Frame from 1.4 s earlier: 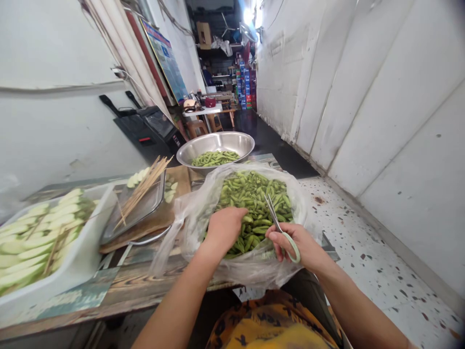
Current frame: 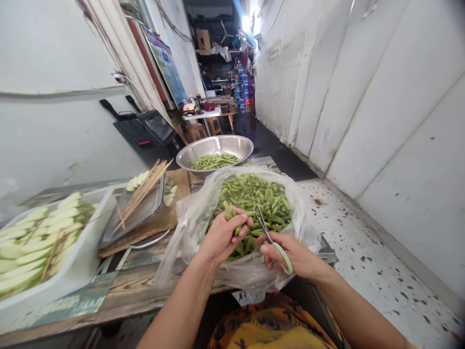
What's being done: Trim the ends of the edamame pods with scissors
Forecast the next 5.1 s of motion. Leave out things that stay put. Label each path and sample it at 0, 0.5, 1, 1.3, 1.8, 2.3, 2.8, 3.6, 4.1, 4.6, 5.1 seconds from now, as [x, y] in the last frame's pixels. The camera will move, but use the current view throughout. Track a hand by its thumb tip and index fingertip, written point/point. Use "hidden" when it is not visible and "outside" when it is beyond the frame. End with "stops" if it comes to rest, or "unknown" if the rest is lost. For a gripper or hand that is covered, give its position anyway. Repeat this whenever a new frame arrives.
scissors with pale green handles: [271, 241] [271, 238] [288, 235] [292, 231] [278, 241] [270, 236] [267, 238] [272, 248] [267, 242] [286, 229] [292, 230]
handful of green edamame pods: hidden hidden hidden hidden [252, 214] [249, 218] [249, 218] [244, 213] [252, 223] [239, 224] [259, 206]
right hand: [259, 248]/[258, 251] [258, 245]/[264, 252] [276, 238]/[274, 244] [280, 230]/[276, 236] [265, 244]/[264, 246] [258, 242]/[267, 250] [256, 249]/[262, 249] [259, 252]/[258, 257] [256, 247]/[259, 255] [272, 230]/[270, 236] [278, 229]/[274, 235]

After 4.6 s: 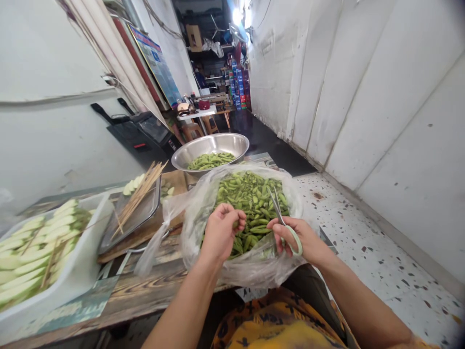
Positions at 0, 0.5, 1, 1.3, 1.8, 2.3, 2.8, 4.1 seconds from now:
scissors with pale green handles: [283, 225] [289, 225] [272, 231] [272, 233] [268, 233] [292, 229] [289, 229] [269, 225]
handful of green edamame pods: [236, 223] [256, 203] [247, 213] [238, 207] [244, 210] [248, 213] hidden [242, 221]
left hand: [244, 215]/[239, 214] [265, 204]/[264, 205] [257, 215]/[255, 216] [247, 205]/[243, 210] [250, 208]/[245, 212] [255, 200]/[251, 203] [263, 201]/[261, 206] [255, 215]/[253, 220]
right hand: [270, 227]/[268, 233] [276, 225]/[272, 231] [260, 236]/[271, 247] [259, 238]/[260, 242] [255, 235]/[261, 249] [281, 213]/[276, 222] [277, 227]/[276, 234] [258, 236]/[267, 227]

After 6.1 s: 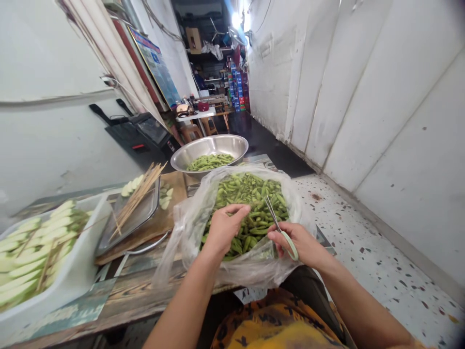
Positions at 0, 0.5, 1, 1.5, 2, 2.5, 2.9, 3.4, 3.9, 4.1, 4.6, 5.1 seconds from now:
scissors with pale green handles: [280, 230] [273, 232] [272, 228] [272, 247] [265, 239] [263, 236] [275, 226] [271, 226] [269, 232] stops
handful of green edamame pods: [240, 212] [237, 220] [250, 231] [230, 219] [230, 225] [232, 225] [228, 226] [237, 227] [237, 222] [238, 224] [235, 217] [237, 219]
left hand: [251, 206]/[249, 209] [254, 215]/[248, 224] [255, 236]/[259, 236] [244, 214]/[242, 218] [246, 214]/[240, 224] [249, 217]/[243, 226] [236, 215]/[234, 216] [253, 216]/[253, 220] [253, 216]/[251, 220] [254, 219]/[253, 225] [247, 211]/[246, 215] [250, 214]/[247, 218]
right hand: [267, 234]/[268, 239] [260, 237]/[266, 245] [259, 235]/[264, 241] [260, 252]/[260, 254] [253, 248]/[259, 252] [251, 244]/[267, 253] [263, 226]/[263, 235] [267, 232]/[260, 244] [256, 244]/[262, 244] [254, 243]/[261, 240] [257, 237]/[260, 246] [254, 243]/[256, 247]

